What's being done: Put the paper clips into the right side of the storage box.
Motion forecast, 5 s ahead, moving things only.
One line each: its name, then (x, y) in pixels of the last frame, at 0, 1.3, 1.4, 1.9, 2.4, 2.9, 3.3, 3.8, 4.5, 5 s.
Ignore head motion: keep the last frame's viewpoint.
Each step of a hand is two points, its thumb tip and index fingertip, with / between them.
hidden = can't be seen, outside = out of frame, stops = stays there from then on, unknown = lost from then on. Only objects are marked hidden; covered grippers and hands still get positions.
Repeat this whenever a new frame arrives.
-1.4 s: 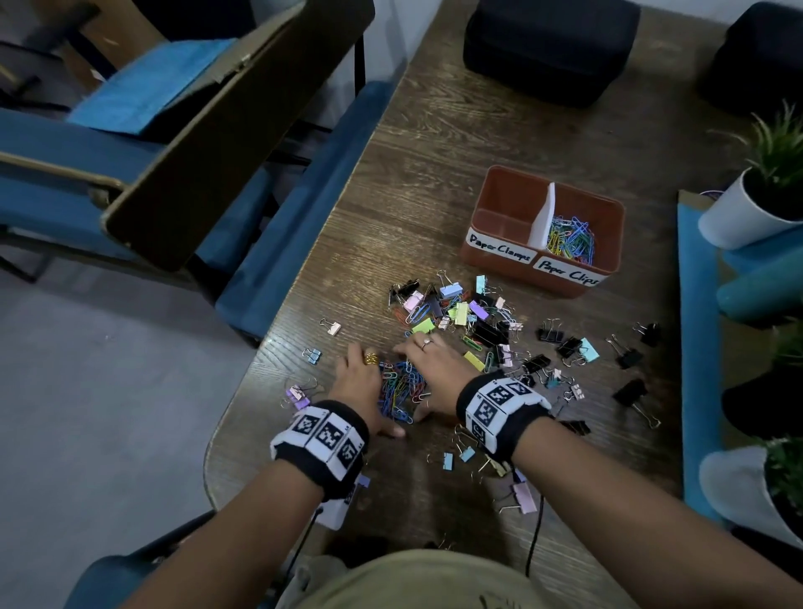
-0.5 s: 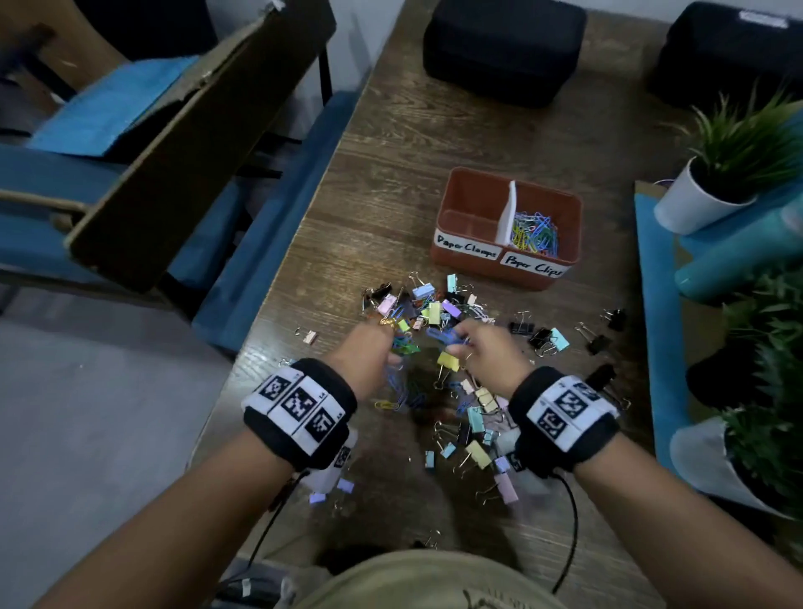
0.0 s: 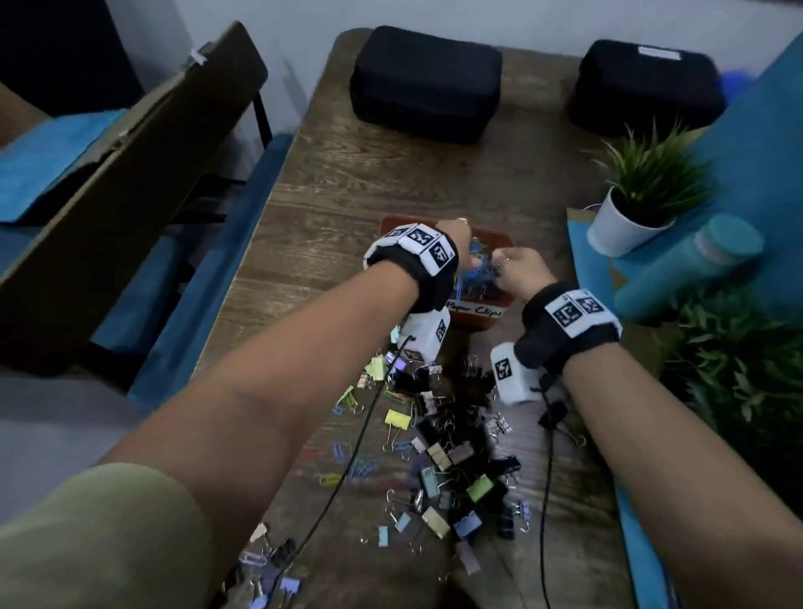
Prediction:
small bunch of blue paper clips: (360, 468) (360, 468) (359, 476) (385, 479) (367, 490) (365, 465) (327, 476) (364, 490) (370, 494) (420, 418)
bunch of yellow and orange paper clips: (329, 477) (329, 477) (336, 483) (336, 490) (320, 491) (303, 492) hidden hidden hidden hidden
left hand: (482, 260)/(460, 246) (315, 478)/(303, 468) (317, 476)/(305, 466) (347, 509)/(325, 468) (338, 484)/(327, 467) (306, 500)/(292, 490) (302, 501)/(300, 491) (316, 422)/(326, 396) (335, 419)/(335, 414) (335, 432)/(343, 418)
right hand: (492, 255)/(490, 259) (383, 468)/(369, 467) (381, 470)/(372, 468) (377, 496)/(385, 455) (386, 487)/(379, 467) (376, 467)/(370, 463) (351, 464)/(340, 436) (396, 481)/(374, 466) (394, 480)/(377, 458) (441, 417)/(425, 412)

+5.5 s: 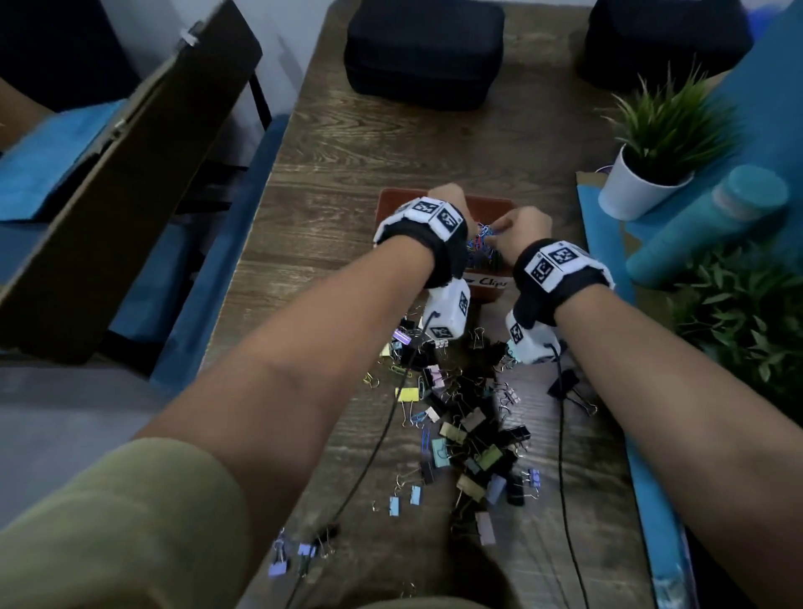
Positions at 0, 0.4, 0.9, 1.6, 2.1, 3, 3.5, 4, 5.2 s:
left hand: (476, 236)/(456, 233) (394, 281)/(395, 270) (375, 398)/(377, 381) (376, 425)/(357, 420) (399, 420)/(422, 391) (374, 418)/(375, 396) (377, 415)/(372, 405) (361, 374)/(353, 380) (310, 368)/(308, 359)
right hand: (487, 231)/(492, 232) (466, 308)/(451, 302) (447, 414)/(428, 385) (430, 427)/(426, 403) (429, 445)/(419, 430) (435, 369)/(421, 363) (448, 374)/(427, 354) (441, 379)/(421, 360) (370, 383)/(347, 367)

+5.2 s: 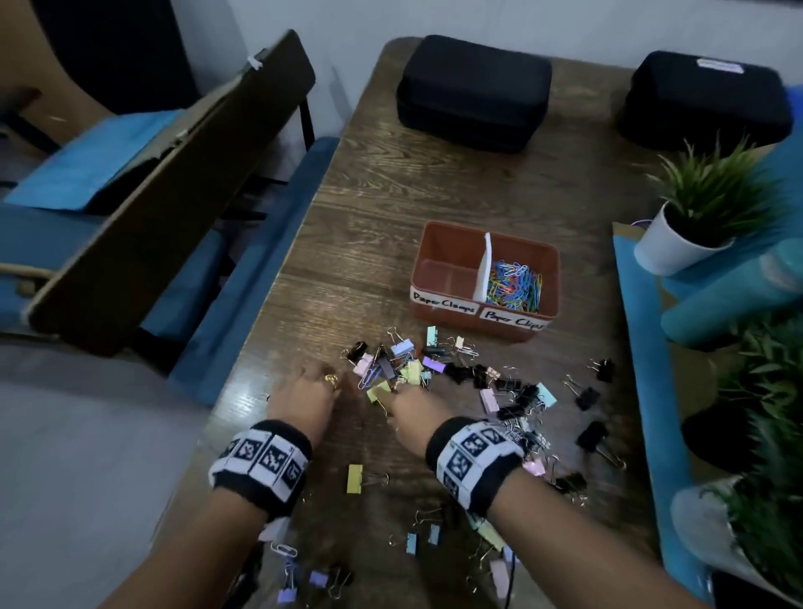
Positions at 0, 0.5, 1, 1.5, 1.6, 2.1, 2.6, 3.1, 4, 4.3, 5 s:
small bunch of mixed paper clips: hidden hidden hidden (367, 389) (367, 389) (365, 400) (363, 410) (344, 407) (366, 410) (380, 382) (379, 333)
lime green binder clip: (378, 392) (411, 470) stops
lime green binder clip: hidden hidden (419, 383) (418, 382) (416, 382) (421, 412) (420, 436) stops
pale yellow binder clip: (414, 372) (411, 373) (445, 426) (452, 474) stops
left hand: (338, 389)/(335, 379) (392, 380)/(380, 356) (388, 380)/(380, 366) (385, 453)/(373, 430) (394, 473)/(374, 432) (372, 398)/(361, 389) (359, 413)/(353, 403) (337, 413)/(332, 407) (360, 409)/(352, 399) (383, 385)/(365, 399) (390, 337)/(381, 356)
right hand: (399, 411)/(376, 392) (411, 378)/(411, 349) (432, 439)/(443, 406) (423, 387)/(418, 356) (415, 391)/(423, 364) (424, 425)/(426, 404) (450, 441)/(454, 459) (402, 376)/(397, 379) (420, 403)/(410, 405) (396, 400)/(397, 401) (429, 382)/(431, 368)

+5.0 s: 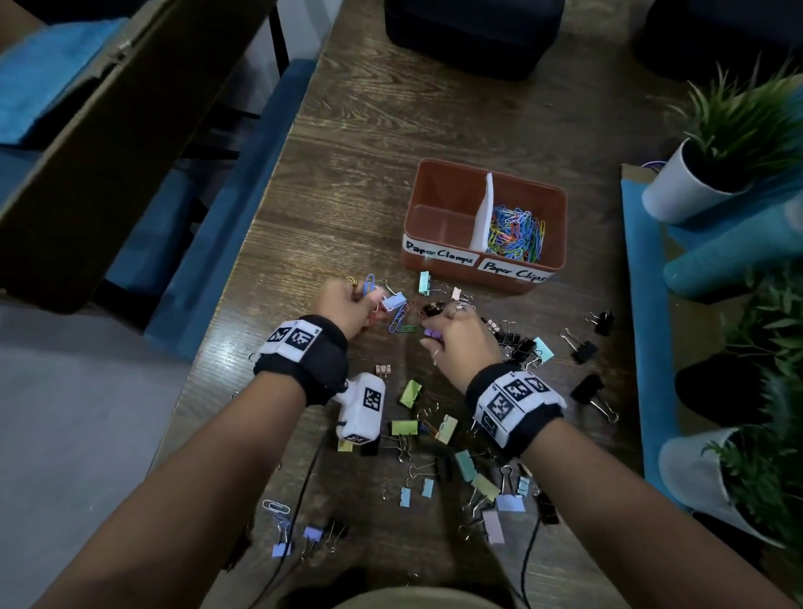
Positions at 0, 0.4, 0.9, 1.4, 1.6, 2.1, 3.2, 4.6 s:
small bunch of mixed paper clips: (369, 286) (373, 296) (380, 308) (387, 319) (391, 328) hidden (418, 331) hidden
purple binder clip: (433, 333) (445, 356) (441, 357) (430, 384) stops
left hand: (381, 290)/(372, 310) (372, 298)/(387, 299) (414, 307)/(401, 337) (402, 325)/(386, 342) (403, 332)/(388, 345) (408, 323)/(388, 319) (402, 327)/(404, 321) (432, 332)/(431, 327)
right hand: (423, 338)/(425, 323) (435, 321)/(444, 307) (457, 347)/(456, 336) (463, 384)/(455, 385) (459, 364)/(459, 365) (452, 363)/(438, 346) (479, 326)/(469, 318) (472, 321)/(465, 311)

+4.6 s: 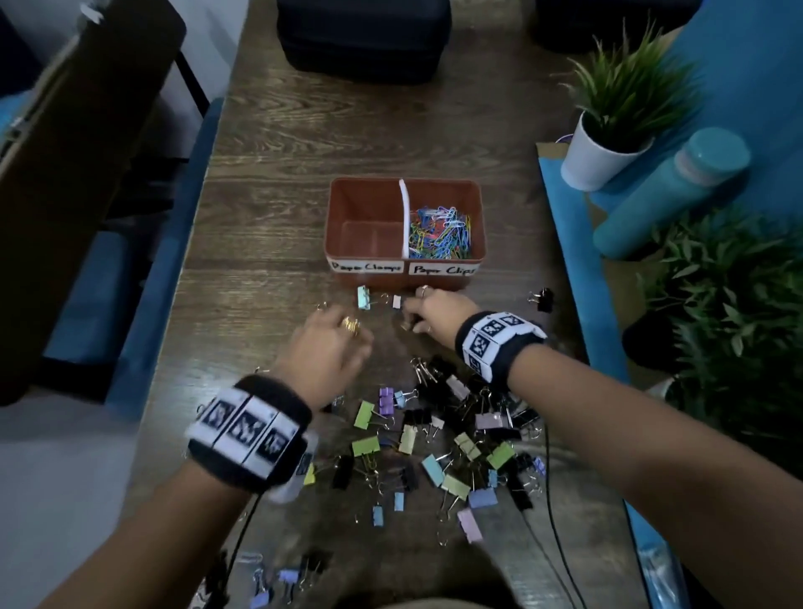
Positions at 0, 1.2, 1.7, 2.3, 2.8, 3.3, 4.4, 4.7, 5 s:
lime green binder clip: (365, 446) (365, 446) (365, 446) (365, 446) (365, 446) (367, 444) (325, 430) (313, 426) (313, 426)
purple binder clip: (386, 401) (386, 401) (370, 394) (350, 387) (317, 391) stops
left hand: (369, 347)/(370, 341) (389, 348)/(379, 356) (420, 418)/(418, 391) (332, 380)/(350, 368) (343, 442)/(344, 429) (372, 459)/(355, 432) (314, 457)/(309, 444) (356, 483)/(365, 457) (359, 473)/(357, 463)
right hand: (416, 325)/(410, 317) (464, 395)/(463, 392) (439, 363)/(436, 360) (445, 238)/(445, 241) (404, 458)/(411, 429) (395, 448)/(390, 428) (449, 460)/(464, 476) (494, 448)/(491, 430) (504, 445)/(509, 431)

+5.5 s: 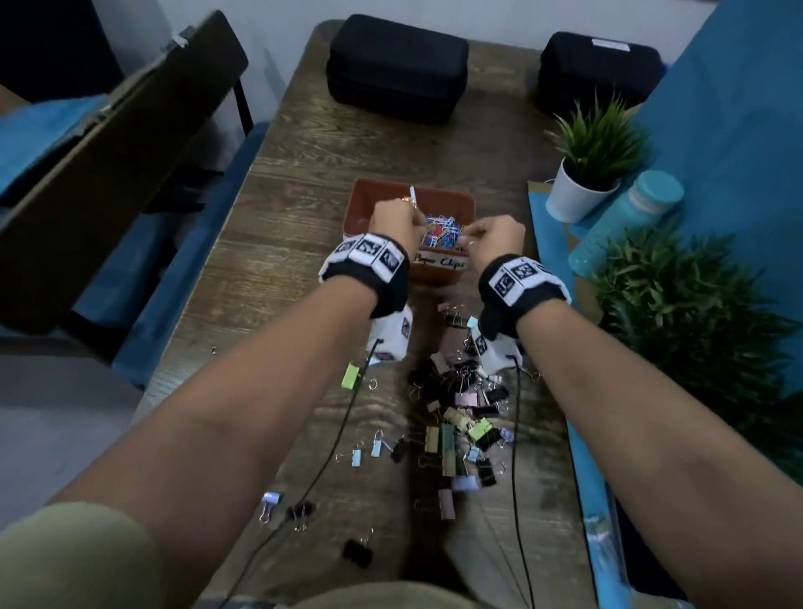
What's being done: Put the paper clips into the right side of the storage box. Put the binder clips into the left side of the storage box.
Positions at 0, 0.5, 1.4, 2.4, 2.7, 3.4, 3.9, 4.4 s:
turquoise binder clip: (478, 325) (478, 325) (451, 329) hidden hidden hidden (428, 228) (428, 228)
left hand: (423, 226)/(425, 225) (394, 250)/(397, 236) (357, 347)/(341, 341) (485, 204)/(456, 200) (442, 193)/(442, 193) (436, 219)/(443, 217) (422, 165)/(432, 169) (388, 182)/(378, 179)
right hand: (465, 235)/(462, 233) (488, 275)/(483, 279) (450, 344)/(445, 326) (517, 264)/(513, 263) (507, 300)/(502, 295) (486, 234)/(483, 235) (452, 235)/(453, 233) (437, 206)/(435, 199)

